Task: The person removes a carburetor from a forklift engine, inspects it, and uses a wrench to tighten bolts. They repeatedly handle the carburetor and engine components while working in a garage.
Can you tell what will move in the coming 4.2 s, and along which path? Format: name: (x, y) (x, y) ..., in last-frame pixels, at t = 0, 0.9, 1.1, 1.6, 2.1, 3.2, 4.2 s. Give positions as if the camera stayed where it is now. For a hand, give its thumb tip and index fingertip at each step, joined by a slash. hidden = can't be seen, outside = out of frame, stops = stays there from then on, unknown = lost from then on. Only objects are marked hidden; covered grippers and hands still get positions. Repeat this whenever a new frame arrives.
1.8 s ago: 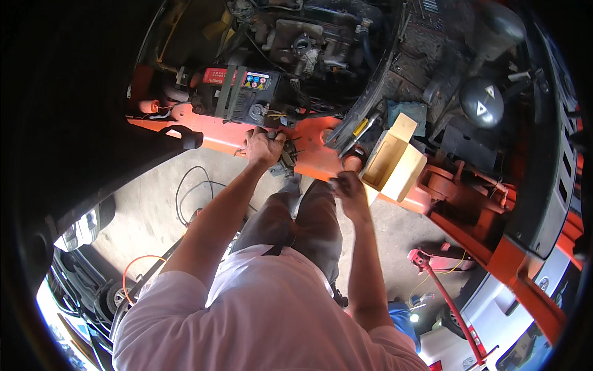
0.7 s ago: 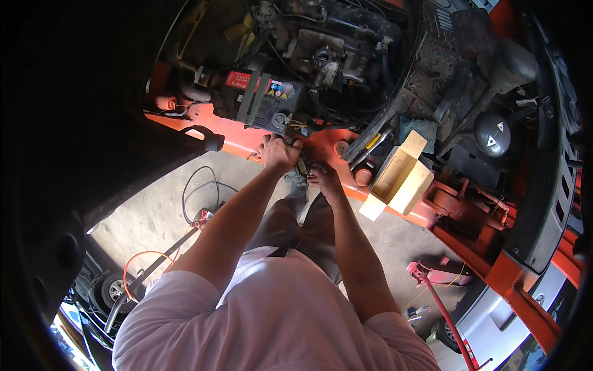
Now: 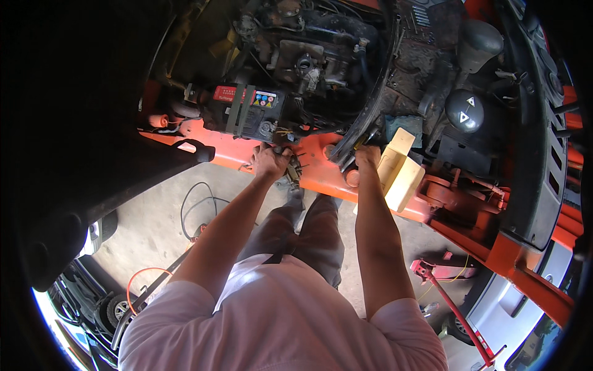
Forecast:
chrome ratchet wrench: (361, 150) (371, 142) (380, 158) (307, 194) (299, 219) (340, 203) (318, 170)
small chrome socket: hidden hidden hidden hidden (330, 216) (328, 195) (309, 169)
left hand: (289, 150)/(273, 145) (283, 150)/(268, 145) (271, 166)/(263, 156) (306, 171)/(318, 191) (304, 196)/(313, 209) (296, 159)/(273, 142) (291, 144)/(273, 146)
right hand: (359, 149)/(363, 150) (374, 133)/(383, 137) (384, 150)/(394, 149) (346, 214)/(356, 204) (327, 225)/(332, 210) (335, 200)/(342, 190) (315, 174)/(315, 165)

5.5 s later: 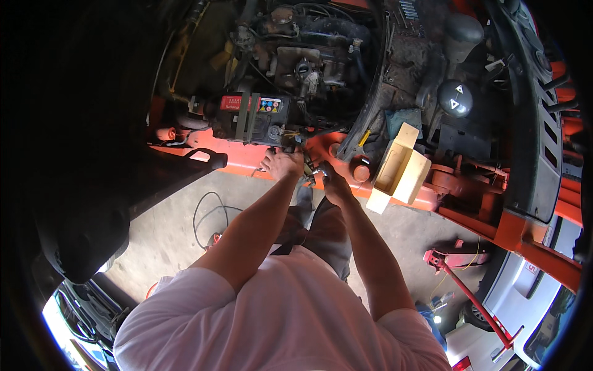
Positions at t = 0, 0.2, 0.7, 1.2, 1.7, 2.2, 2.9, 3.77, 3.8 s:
metal carburetor: (305, 167) (307, 167) (305, 167) (302, 169) (303, 171) (303, 168) (294, 172) stops
chrome ratchet wrench: (325, 175) (326, 176) (330, 183) (328, 187) (327, 170) (330, 164) (334, 174) stops
small chrome socket: (315, 172) (316, 171) (316, 172) (314, 176) (313, 155) stops
left hand: (299, 146)/(281, 152) (300, 146)/(281, 153) (299, 146)/(280, 155) (298, 147)/(279, 155) (298, 146)/(279, 154) (298, 145)/(280, 153) (286, 153)/(274, 157) (285, 152)/(269, 158) (285, 153)/(269, 159)
right hand: (324, 177)/(323, 163) (324, 178)/(327, 168) (327, 189)/(334, 194) (325, 190)/(329, 183) (326, 174)/(328, 168) (332, 170)/(334, 159) (307, 176)/(308, 179) (301, 180)/(309, 183) (301, 181)/(309, 183)

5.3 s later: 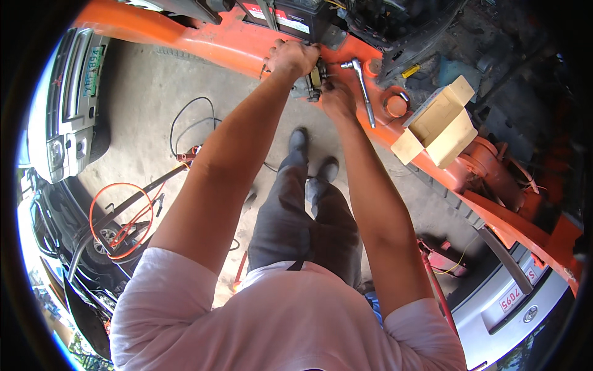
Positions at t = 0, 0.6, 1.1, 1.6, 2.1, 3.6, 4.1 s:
chrome ratchet wrench: (364, 92) (364, 92) (364, 92) (362, 84) (361, 84) (331, 126) (331, 119)
small chrome socket: (346, 65) (346, 65) (346, 65) (346, 65) (345, 67) (325, 95) (326, 93)
left hand: (316, 46)/(292, 47) (315, 47)/(292, 52) (317, 50)/(298, 50) (327, 45)/(304, 42) (318, 40)/(311, 32) (333, 52)/(323, 33) (332, 52)/(325, 35)
right hand: (326, 79)/(325, 86) (325, 85)/(325, 85) (322, 89)/(324, 87) (353, 84)/(366, 70) (360, 85)/(367, 69) (337, 102)/(350, 86) (338, 100)/(354, 81)

